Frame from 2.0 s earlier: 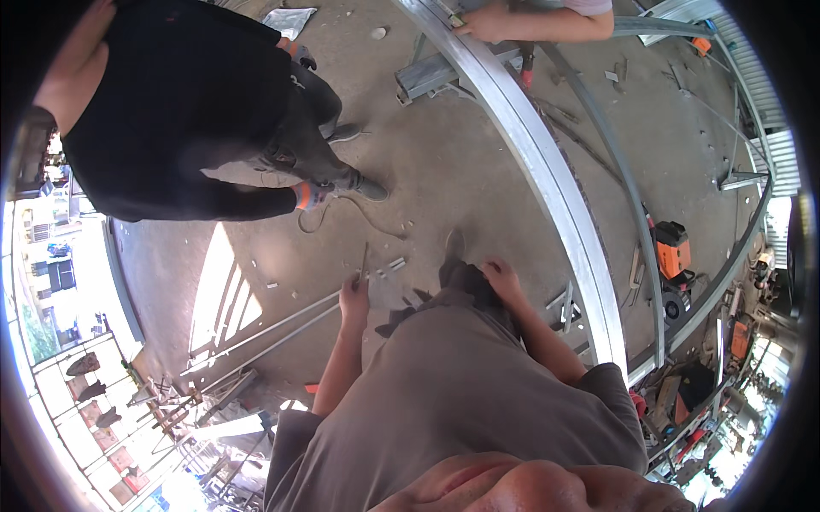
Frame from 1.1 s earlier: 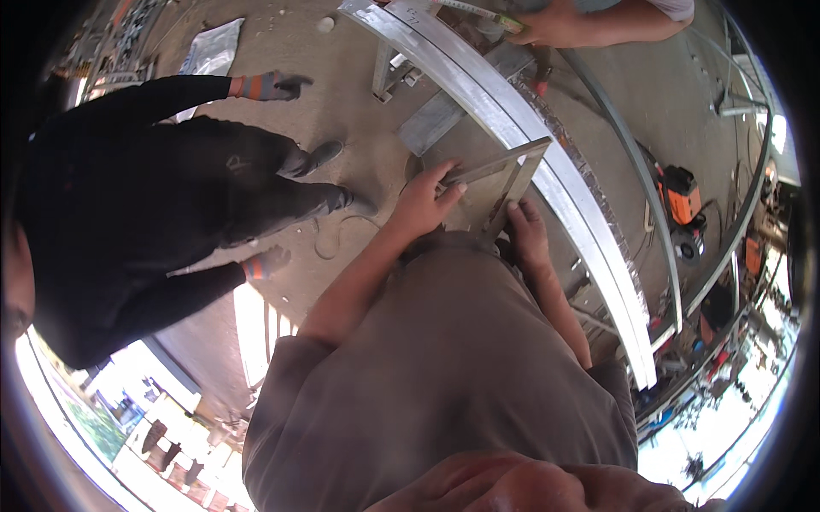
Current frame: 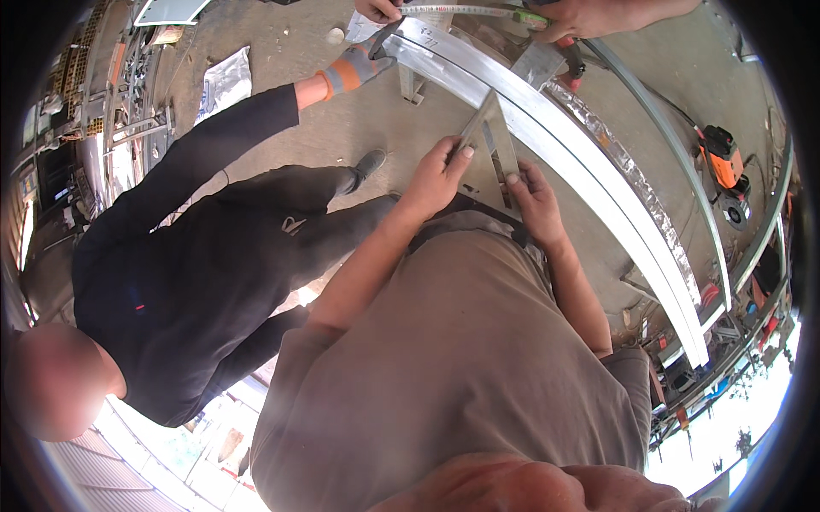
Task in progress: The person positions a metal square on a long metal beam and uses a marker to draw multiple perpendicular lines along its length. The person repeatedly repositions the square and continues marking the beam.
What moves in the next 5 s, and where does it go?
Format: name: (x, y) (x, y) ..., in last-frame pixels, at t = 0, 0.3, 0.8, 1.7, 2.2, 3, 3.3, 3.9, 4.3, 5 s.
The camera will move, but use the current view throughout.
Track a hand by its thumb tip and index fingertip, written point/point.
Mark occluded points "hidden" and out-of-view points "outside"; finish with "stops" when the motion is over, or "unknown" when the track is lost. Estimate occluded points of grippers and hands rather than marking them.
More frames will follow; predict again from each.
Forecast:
metal triangle square: (493, 141) (487, 143) (547, 164) (559, 149) (555, 150) (552, 145) (551, 146) (544, 141) (524, 151) (516, 176)
white marker with black end: (454, 151) hidden hidden (388, 47) (394, 51) (398, 51) (399, 50) hidden hidden hidden
left hand: (471, 151)/(468, 145) (447, 117)/(442, 112) (387, 34)/(362, 11) (405, 54)/(399, 37) (414, 58)/(409, 43) (417, 60)/(413, 45) (415, 62)/(409, 45) outside (437, 49)/(442, 45) (492, 140)/(527, 139)
right hand: (511, 176)/(502, 171) (511, 174)/(509, 176) (545, 191)/(533, 197) (558, 169)/(541, 178) (553, 170)/(540, 179) (549, 165)/(539, 172) (549, 163)/(536, 172) (538, 165)/(525, 176) (520, 173)/(511, 189) (534, 198)/(527, 201)

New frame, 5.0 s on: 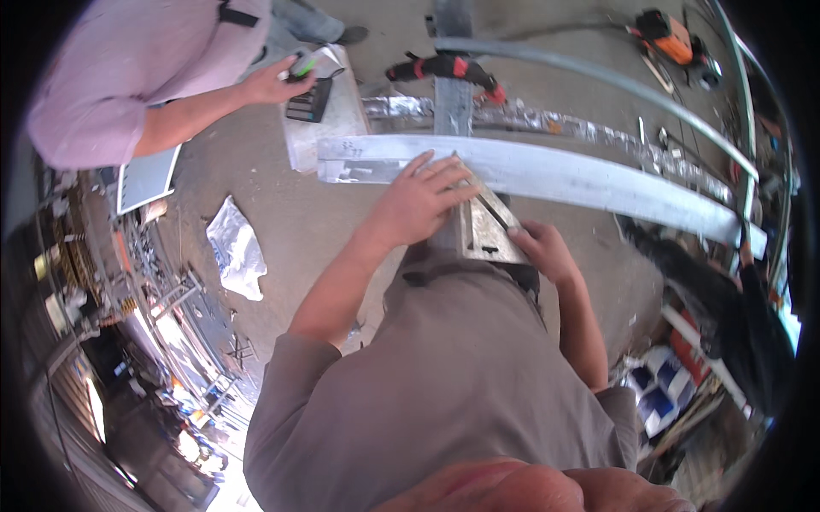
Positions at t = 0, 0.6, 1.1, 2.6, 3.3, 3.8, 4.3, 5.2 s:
metal triangle square: (484, 224) (477, 186) (547, 212) (724, 217) (737, 224) (731, 215) (726, 205) (732, 210)
white marker with black end: hidden hidden (603, 244) (766, 271) (743, 299) (762, 255) (759, 247) (760, 246)
left hand: (445, 210)/(471, 192) (433, 182)/(426, 171) (539, 203)/(534, 200) (724, 214)/(719, 208) (738, 223)/(733, 218) (734, 222)/(727, 212) (730, 218)/(722, 207) (735, 218)/(729, 210)
right hand: (512, 230)/(512, 232) (557, 182)/(546, 181) (621, 233)/(612, 226) (766, 281)/(764, 275) (745, 308)/(744, 300) (758, 253)/(762, 251) (756, 248)/(760, 244) (755, 248)/(759, 244)

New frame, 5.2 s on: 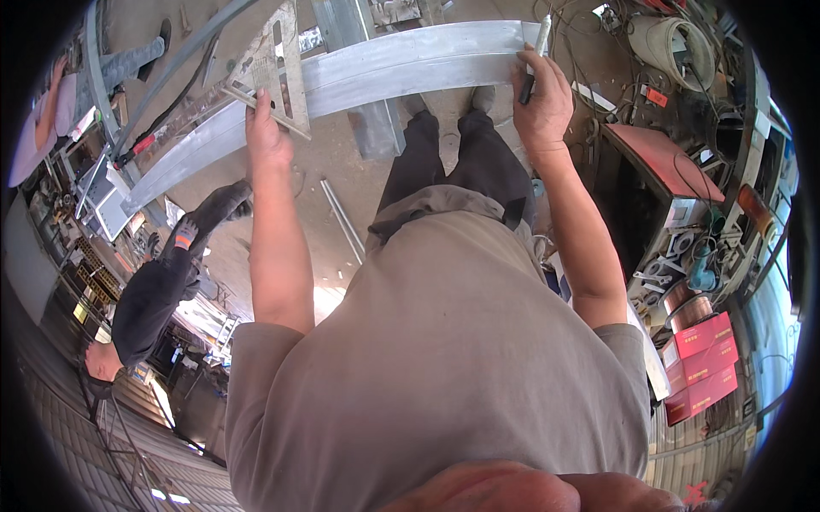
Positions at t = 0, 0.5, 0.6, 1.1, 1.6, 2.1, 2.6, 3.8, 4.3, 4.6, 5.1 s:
metal triangle square: (273, 74) (317, 69) (352, 64) (418, 58) (426, 55) (434, 52) (439, 51) (437, 48) (443, 42) (453, 37) (453, 34)
white marker with black end: (536, 58) (548, 90) (543, 92) (513, 67) (518, 67) (519, 70) (516, 70) (531, 70) (537, 80) (551, 57) (529, 44)
left hand: (263, 89)/(263, 82) (335, 94)/(314, 83) (369, 100)/(345, 73) (412, 108)/(432, 84) (430, 108)/(407, 42) (429, 100)/(428, 35) (431, 100)/(432, 36) (431, 100)/(435, 37) (433, 102)/(433, 40) (447, 96)/(443, 36) (447, 93)/(446, 34)
right hand: (514, 70)/(521, 54) (520, 104)/(531, 84) (516, 107)/(527, 87) (493, 89)/(495, 65) (500, 91)/(501, 64) (504, 94)/(502, 66) (504, 90)/(501, 67) (509, 90)/(515, 65) (539, 85)/(537, 72) (542, 65)/(538, 49) (518, 56)/(514, 36)

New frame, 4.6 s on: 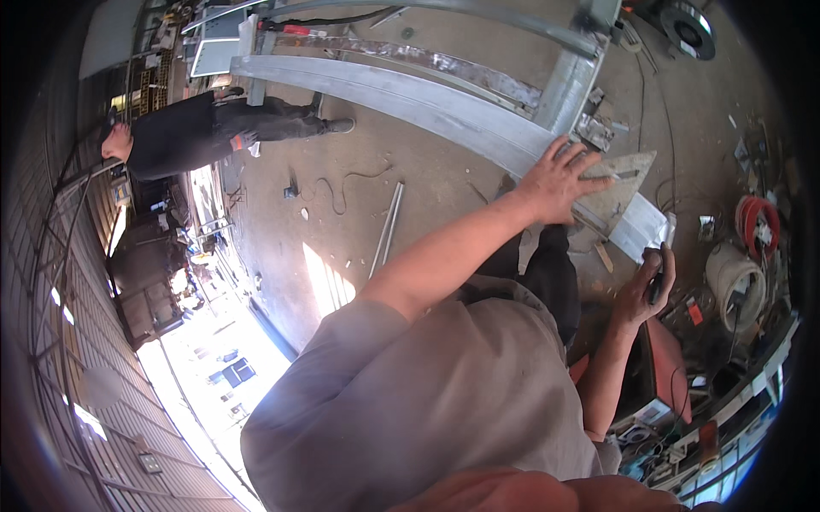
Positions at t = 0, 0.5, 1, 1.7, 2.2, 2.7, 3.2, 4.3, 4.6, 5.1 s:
metal triangle square: (615, 188) (616, 186) (620, 187) (607, 186) (599, 193) stops
white marker with black end: (662, 256) (655, 234) (654, 234) (663, 258) (651, 253) (647, 248) (640, 272) (639, 273) (638, 268) (636, 261)
right hand: (654, 257)/(659, 245) (642, 236)/(650, 220) (639, 238)/(648, 221) (668, 255)/(667, 243) (648, 236)/(647, 229) (643, 231)/(645, 224) (634, 258)/(631, 253) (631, 260)/(632, 255) (633, 255)/(639, 249) (627, 247)/(635, 243)

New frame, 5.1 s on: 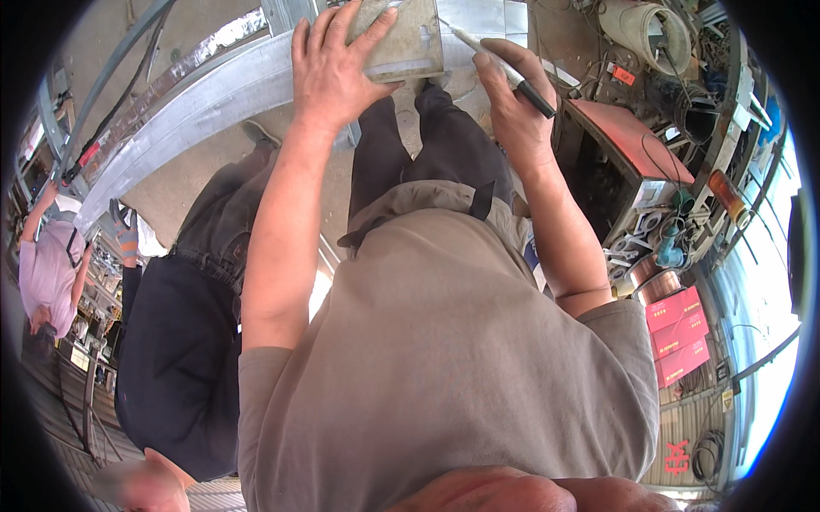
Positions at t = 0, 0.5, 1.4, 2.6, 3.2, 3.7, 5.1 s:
metal triangle square: (407, 38) (407, 37) (389, 39) (350, 49) (351, 49) hidden (350, 48)
white marker with black end: (502, 69) (499, 65) (526, 93) (512, 77) (475, 77) (440, 56) (436, 92)
left hand: (395, 83)/(403, 13) (392, 82)/(403, 13) (379, 86)/(380, 17) (342, 99)/(336, 31) (341, 98)/(337, 31) unknown
right hand: (477, 62)/(486, 50) (471, 52)/(485, 38) (510, 84)/(509, 71) (505, 66)/(501, 55) (458, 72)/(457, 55) (418, 53)/(412, 40) (414, 85)/(419, 71)

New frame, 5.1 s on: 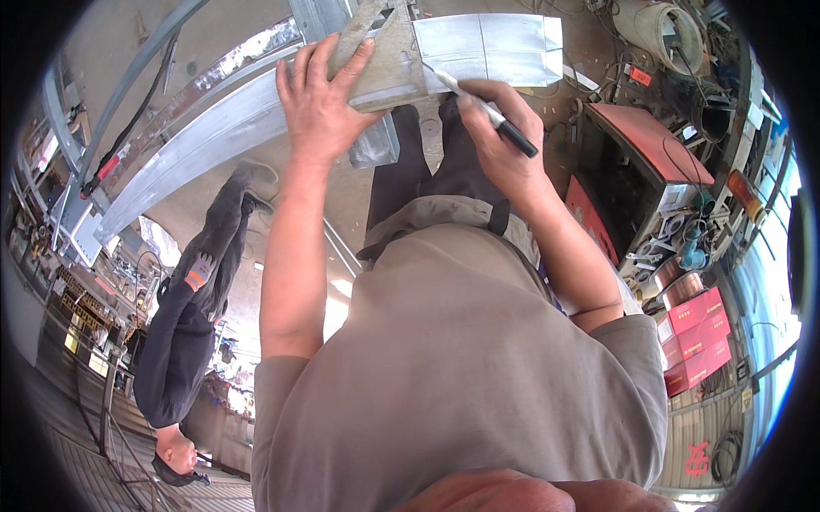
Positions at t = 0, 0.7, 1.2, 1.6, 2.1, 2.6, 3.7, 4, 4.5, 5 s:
metal triangle square: (388, 61) (377, 62) (333, 76) (335, 75) (338, 74) (340, 76) (340, 74) (340, 73) (340, 73) (297, 88)
white marker with black end: (483, 110) (516, 102) (508, 95) (508, 94) (507, 94) (507, 93) (421, 73) (431, 94) (462, 98) (458, 88)
left hand: (379, 112)/(376, 45) (370, 114)/(362, 49) (331, 125)/(315, 66) (338, 125)/(319, 66) (339, 125)/(322, 65) (339, 125)/(323, 66) (339, 123)/(324, 64) (339, 122)/(323, 65) (340, 121)/(322, 64) (300, 133)/(279, 83)
right hand: (463, 102)/(464, 88) (505, 92)/(496, 77) (497, 86)/(490, 73) (499, 87)/(493, 73) (499, 86)/(493, 72) (498, 85)/(494, 71) (393, 67)/(401, 53) (406, 84)/(407, 73) (438, 89)/(434, 78) (443, 77)/(436, 66)

